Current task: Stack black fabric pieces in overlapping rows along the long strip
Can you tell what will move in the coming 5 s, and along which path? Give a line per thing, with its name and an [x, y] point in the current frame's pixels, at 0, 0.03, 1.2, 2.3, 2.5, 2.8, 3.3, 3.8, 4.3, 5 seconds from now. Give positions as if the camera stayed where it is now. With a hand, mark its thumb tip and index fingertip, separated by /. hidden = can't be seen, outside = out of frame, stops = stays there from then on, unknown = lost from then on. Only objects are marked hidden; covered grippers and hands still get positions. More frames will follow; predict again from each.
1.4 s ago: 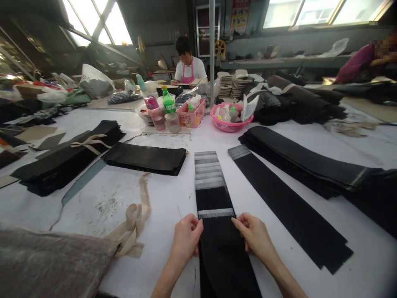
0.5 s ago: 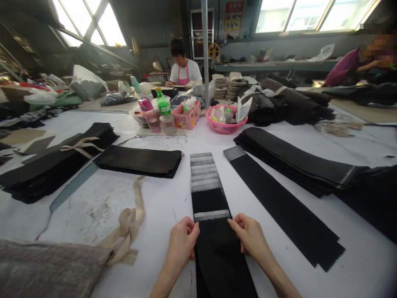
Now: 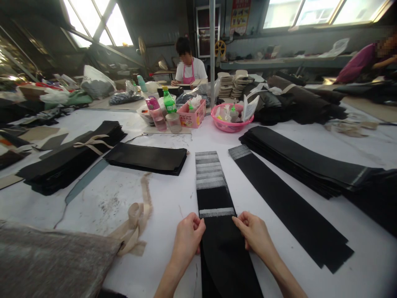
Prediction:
black fabric piece with folded end: [228, 258] [227, 258] [226, 264] [228, 268] [227, 267] [226, 265] [227, 264] [228, 264] [229, 265] [231, 270]
left hand: [204, 218]/[201, 228] [204, 218]/[201, 228] [205, 227]/[211, 216] [208, 217]/[210, 216] [208, 218]/[211, 217] [208, 219]/[212, 216] [207, 221]/[214, 213] [206, 221]/[212, 214] [203, 221]/[209, 215] [201, 224]/[207, 217]
right hand: [235, 216]/[239, 228] [235, 216]/[239, 228] [242, 234]/[234, 222] [218, 213]/[216, 215] [218, 215]/[215, 216] [221, 217]/[214, 216] [221, 217]/[215, 215] [221, 217]/[211, 214] [223, 217]/[216, 216] [228, 219]/[223, 220]

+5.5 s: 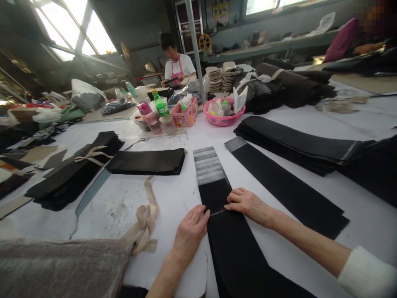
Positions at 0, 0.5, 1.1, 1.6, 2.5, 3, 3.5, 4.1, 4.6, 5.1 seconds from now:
black fabric piece with folded end: [238, 253] [239, 249] [244, 252] [253, 260] [254, 252] [249, 251] [245, 260] [240, 274] [241, 276] [237, 278]
left hand: [204, 220]/[211, 211] [208, 219]/[214, 210] [203, 226]/[210, 216] [217, 219]/[225, 208] [218, 219]/[233, 207] [221, 218]/[236, 206] [218, 221]/[226, 211] [198, 237]/[207, 224] [196, 238]/[207, 225] [218, 237]/[220, 237]
right hand: [230, 208]/[226, 209] [232, 208]/[226, 209] [237, 207]/[235, 211] [238, 208]/[237, 212] [246, 203]/[237, 204] [247, 210]/[237, 208] [245, 210]/[231, 208] [238, 211]/[230, 206] [232, 225]/[233, 218] [227, 240]/[229, 233]

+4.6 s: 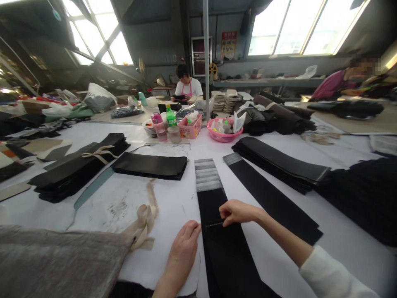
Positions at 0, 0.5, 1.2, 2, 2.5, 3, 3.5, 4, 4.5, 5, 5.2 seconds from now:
black fabric piece with folded end: [231, 261] [228, 255] [260, 190] [278, 153] stops
black fabric strip with glued end: hidden hidden [220, 220] [220, 220] [220, 220] [220, 220] [214, 216] [214, 223] [217, 230] [219, 243] [222, 249]
left hand: [192, 237]/[203, 225] [214, 232]/[215, 234] [204, 227]/[205, 224] [204, 226]/[206, 224] [207, 227]/[209, 226] [205, 229]/[209, 227] [205, 231]/[210, 228] [205, 232]/[208, 228] [204, 198]/[204, 192] [204, 199]/[201, 188] [206, 204]/[207, 196]
right hand: [225, 227]/[227, 221] [221, 235]/[222, 230] unknown

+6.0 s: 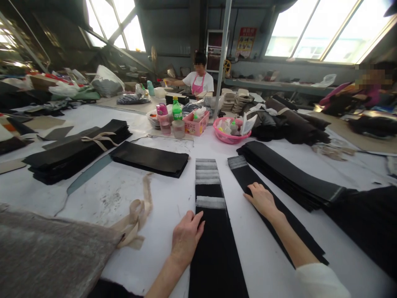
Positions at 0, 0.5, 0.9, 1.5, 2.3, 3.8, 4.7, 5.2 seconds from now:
black fabric strip with glued end: [215, 252] [214, 251] [215, 250] [215, 246] [215, 235] [217, 251] [215, 241] [215, 241]
black fabric piece with curved end: [272, 211] [264, 207] [265, 208] [275, 236] [273, 224] [295, 257] [269, 257] [218, 254]
thin stack of black fabric pieces: [273, 217] [265, 212] [267, 213] [276, 240] [272, 228] stops
left hand: [201, 222]/[203, 213] [200, 221]/[203, 212] [201, 221]/[203, 213] [200, 222]/[203, 214] [200, 222]/[203, 214] [201, 232]/[206, 230] unknown
right hand: [245, 194]/[247, 190] [253, 178]/[256, 174] [254, 186]/[260, 184] [279, 214]/[283, 209] [254, 194]/[251, 192] [277, 218]/[279, 221] [258, 203]/[265, 205] [219, 212]/[224, 215]

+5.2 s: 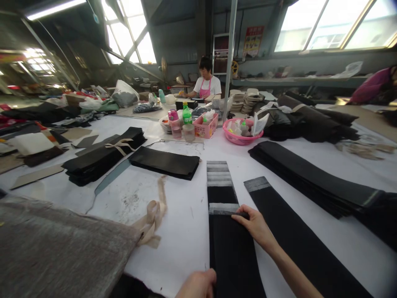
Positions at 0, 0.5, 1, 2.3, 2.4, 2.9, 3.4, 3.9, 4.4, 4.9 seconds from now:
black fabric piece with curved end: [234, 257] [234, 253] [233, 245] [230, 238] stops
left hand: outside/[227, 294] [218, 213]/[214, 222] [216, 206]/[214, 215] [212, 205]/[211, 213] stops
right hand: [233, 214]/[238, 218] [233, 215]/[236, 213] [240, 209]/[244, 218] [237, 206]/[243, 218] stops

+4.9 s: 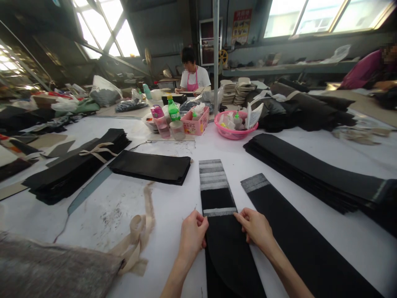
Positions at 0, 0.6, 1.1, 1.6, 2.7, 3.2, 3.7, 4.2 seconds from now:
black fabric strip with glued end: [228, 250] [228, 250] [232, 259] stops
black fabric piece with curved end: [231, 257] [232, 262] [235, 269] [234, 269] [234, 267] stops
left hand: [206, 217]/[205, 225] [205, 218]/[204, 224] [210, 223]/[215, 217] [208, 225]/[214, 216] [215, 218]/[215, 220] [215, 219]/[219, 213] [215, 219]/[221, 213] [215, 220]/[223, 212]
right hand: [236, 213]/[241, 225] [237, 214]/[244, 221] [239, 221]/[234, 218] [240, 222]/[237, 222] [223, 215]/[222, 216] [224, 216]/[220, 215] [227, 216]/[224, 216] [229, 217]/[226, 217]

